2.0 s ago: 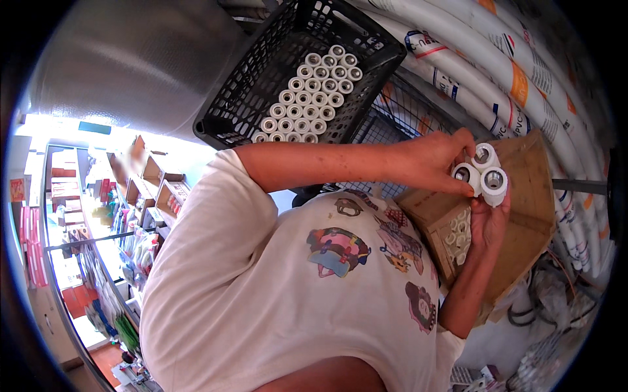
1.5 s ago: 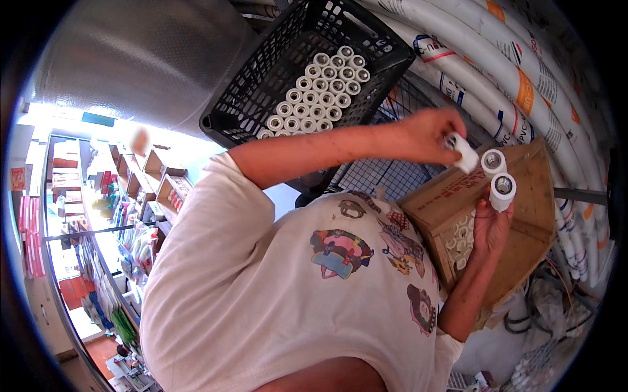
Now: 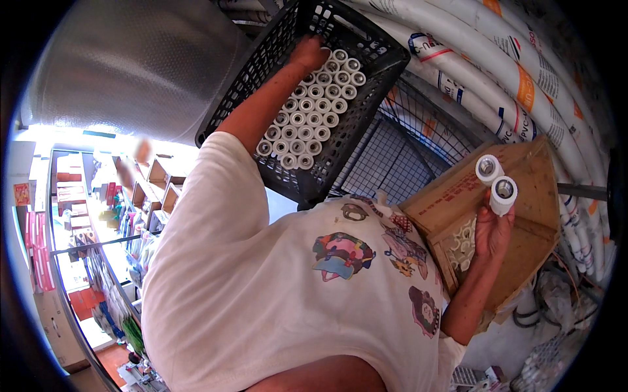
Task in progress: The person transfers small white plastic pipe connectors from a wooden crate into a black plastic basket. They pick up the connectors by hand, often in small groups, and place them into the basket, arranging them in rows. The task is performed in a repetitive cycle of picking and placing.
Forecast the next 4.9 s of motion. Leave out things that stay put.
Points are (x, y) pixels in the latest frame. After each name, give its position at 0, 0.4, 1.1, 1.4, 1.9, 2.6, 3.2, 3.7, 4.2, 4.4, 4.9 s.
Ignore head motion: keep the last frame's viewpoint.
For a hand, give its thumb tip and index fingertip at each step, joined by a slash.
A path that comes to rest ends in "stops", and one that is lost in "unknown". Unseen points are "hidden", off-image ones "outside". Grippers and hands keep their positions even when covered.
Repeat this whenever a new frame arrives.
white plastic pipe connector: (488, 169) (487, 167) (481, 174) (470, 142) (320, 37) (320, 42) stops
white plastic pipe connector: (503, 194) (502, 192) (498, 195) (502, 192) (501, 192) (503, 196) (501, 190) (492, 189) (484, 178) (439, 84) (308, 45)
left hand: (326, 49)/(324, 39) (418, 87)/(428, 71) (475, 190)/(496, 169) (463, 156)/(478, 133) (327, 44)/(319, 32) (321, 47)/(317, 41) (335, 38)/(323, 19) (464, 191)/(489, 157) (474, 187)/(492, 162) (434, 96)/(438, 70) (311, 51)/(304, 38)
right hand: (500, 204)/(506, 185) (498, 201)/(507, 180) (498, 197)/(502, 179) (497, 199)/(504, 180) (497, 200)/(505, 181) (500, 206)/(505, 186) (498, 199)/(504, 180) (495, 193)/(499, 180) (494, 190)/(497, 175) stops

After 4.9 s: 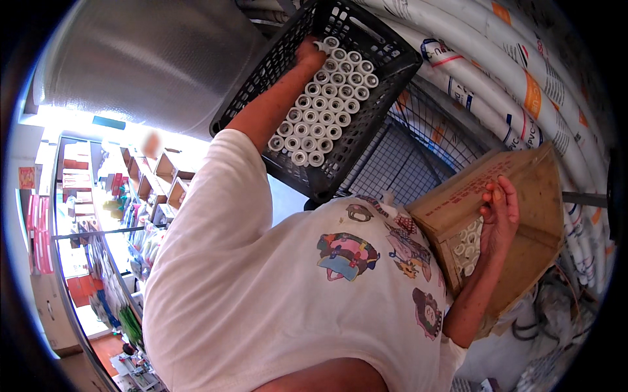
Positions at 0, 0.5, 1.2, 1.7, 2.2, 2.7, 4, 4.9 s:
left hand: (324, 52)/(317, 39) (316, 57)/(315, 43) (318, 59)/(312, 49) (343, 47)/(327, 21) (390, 91)/(389, 58) (394, 100)/(393, 67) unknown
right hand: (500, 191)/(501, 177) (499, 192)/(501, 177) (502, 193)/(501, 179) (546, 207)/(545, 195) (516, 206)/(517, 198) (487, 220)/(490, 205) (492, 218)/(495, 208) (475, 218)/(478, 207)

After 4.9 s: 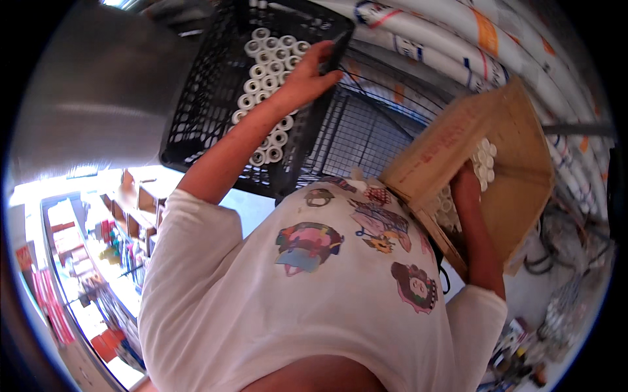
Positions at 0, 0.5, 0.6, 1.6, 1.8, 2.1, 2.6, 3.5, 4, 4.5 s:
white plastic pipe connector: hidden hidden hidden (497, 145) (465, 137) (428, 137) (405, 125) (253, 57) (251, 60) (241, 65)
white plastic pipe connector: hidden hidden hidden (510, 119) (478, 105) (444, 105) (460, 110) (457, 111) stops
white plastic pipe connector: hidden hidden hidden (536, 120) (511, 103) (481, 102) (499, 104) (494, 103) (492, 102) (488, 101)
white plastic pipe connector: hidden hidden hidden (525, 144) (500, 132) (468, 133) (491, 136) (485, 134) stops
left hand: (342, 74)/(332, 41) (346, 74)/(332, 43) (346, 74)/(332, 43) (371, 91)/(371, 50) (411, 140)/(420, 78) (445, 157)/(446, 89) (419, 135)/(427, 95) (257, 59)/(252, 51) (252, 59)/(250, 55) (335, 47)/(331, 21)
right hand: (455, 171)/(456, 160) (463, 166)/(466, 155) (467, 167)/(468, 157) (522, 157)/(532, 137) (501, 145)/(508, 120) (474, 135)/(481, 114) (482, 144)/(488, 122) stops

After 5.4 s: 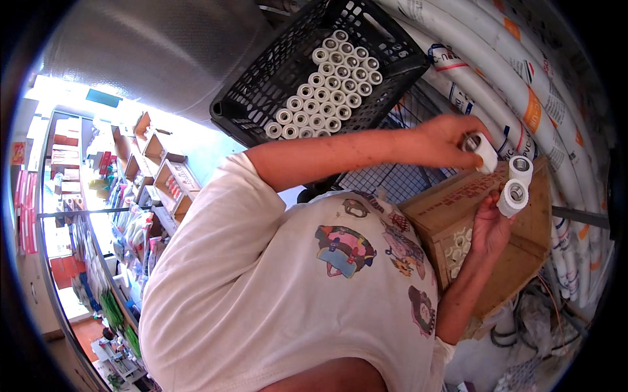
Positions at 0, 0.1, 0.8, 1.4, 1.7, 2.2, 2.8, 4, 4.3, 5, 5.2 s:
white plastic pipe connector: (480, 152) hidden hidden hidden (311, 65) stops
white plastic pipe connector: (520, 169) (519, 168) (518, 167) (515, 166) (514, 165) (514, 167) (493, 167) hidden hidden (302, 76) (302, 76)
white plastic pipe connector: (513, 197) (511, 197) (509, 195) (510, 196) (509, 195) (509, 198) (485, 199) (479, 193) (478, 195) (469, 193) (462, 193)
left hand: (474, 163)/(486, 142) (443, 118)/(451, 98) (313, 61)/(314, 49) (307, 69)/(307, 60) (308, 73)/(309, 66) (329, 62)/(324, 47) (487, 180)/(498, 157) (296, 77)/(298, 65) (305, 84)/(301, 71) (376, 92)/(382, 74) (440, 181)/(457, 163)
right hand: (503, 202)/(510, 186) (503, 204)/(510, 185) (503, 206)/(510, 184) (503, 206)/(510, 185) (503, 204)/(510, 184) (503, 209)/(509, 186) (490, 196)/(498, 180) (486, 198)/(491, 184) (486, 199)/(490, 184) (479, 196)/(481, 183) (473, 196)/(476, 185)

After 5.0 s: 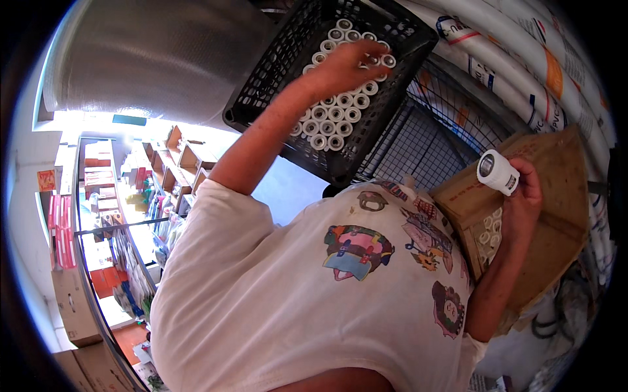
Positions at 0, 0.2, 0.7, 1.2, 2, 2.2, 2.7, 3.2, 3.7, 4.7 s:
white plastic pipe connector: (498, 172) (488, 173) (455, 137) hidden hidden hidden hidden hidden hidden hidden
left hand: (384, 74)/(387, 55) (461, 162)/(479, 140) (455, 148)/(464, 130) (305, 86)/(307, 78) (307, 83)/(303, 74) (307, 70)/(304, 58) (354, 57)/(357, 49) (359, 59)/(359, 52) (357, 55)/(358, 53) (383, 61)/(381, 43)
right hand: (508, 175)/(510, 160) (501, 176)/(503, 163) (499, 167)/(501, 151) (499, 166)/(498, 153) (497, 168)/(497, 155) stops

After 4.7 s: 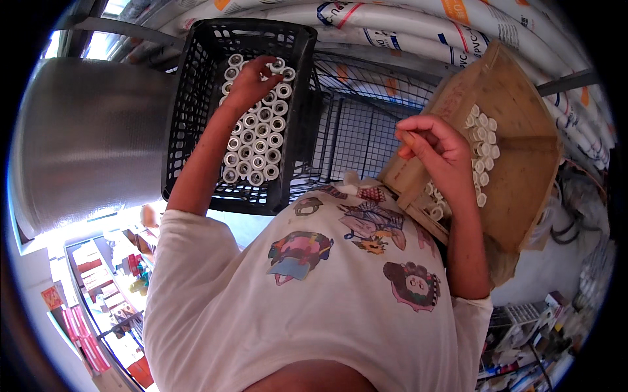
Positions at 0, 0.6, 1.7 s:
left hand: (280, 78)/(273, 62) (317, 100)/(317, 83) (320, 101)/(320, 86)
right hand: (411, 136)/(404, 126) (504, 111)/(498, 97) (448, 141)/(450, 128)

